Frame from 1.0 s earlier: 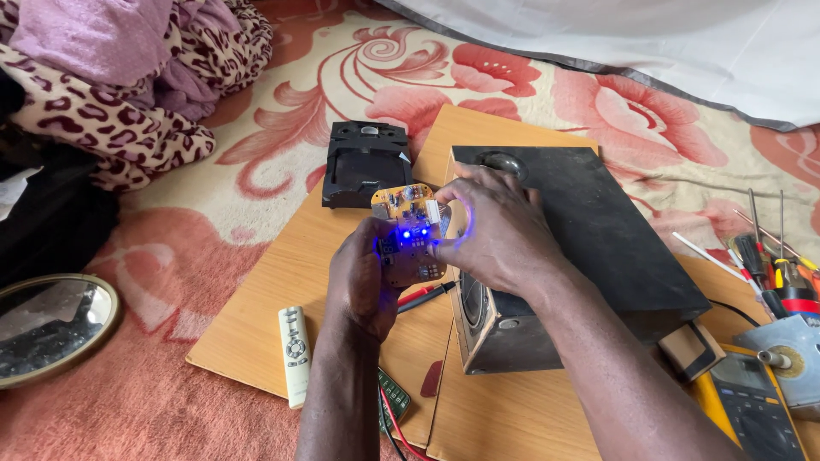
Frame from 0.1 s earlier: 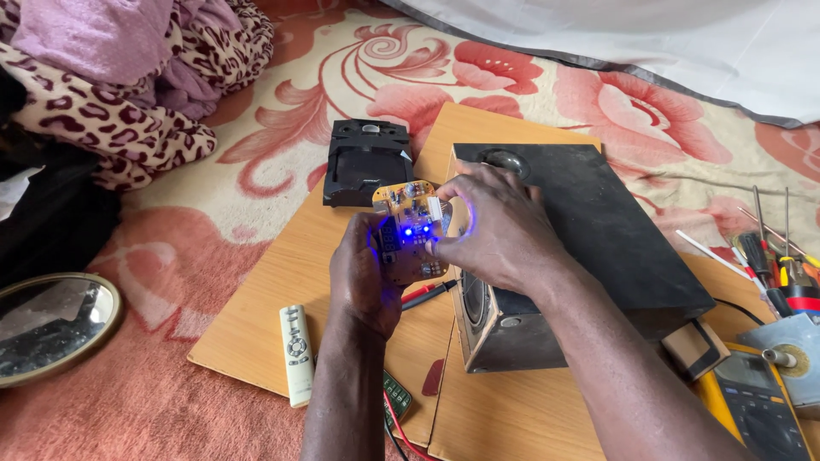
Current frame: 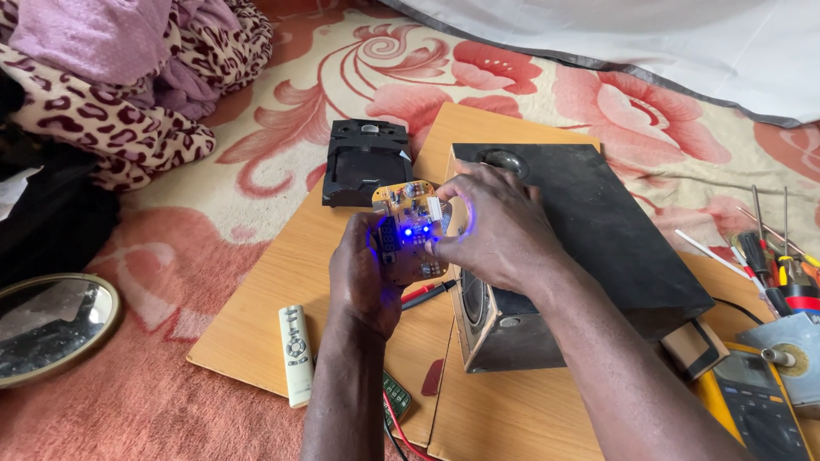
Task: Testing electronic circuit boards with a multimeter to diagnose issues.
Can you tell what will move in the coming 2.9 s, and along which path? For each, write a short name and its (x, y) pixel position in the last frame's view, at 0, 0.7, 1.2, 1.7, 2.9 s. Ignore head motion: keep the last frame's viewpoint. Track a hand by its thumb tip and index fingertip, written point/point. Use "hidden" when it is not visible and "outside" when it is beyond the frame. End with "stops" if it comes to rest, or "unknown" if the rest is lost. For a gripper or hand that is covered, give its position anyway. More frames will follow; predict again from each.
orange circuit board with blue LEDs: (411, 233) (407, 209) (404, 203) stops
left hand: (393, 211)/(404, 215) (387, 214)/(387, 214) (377, 225)/(382, 222) (371, 227)/(374, 221) (375, 229)/(368, 235)
right hand: (429, 243)/(438, 198) (444, 215)/(451, 203) stops

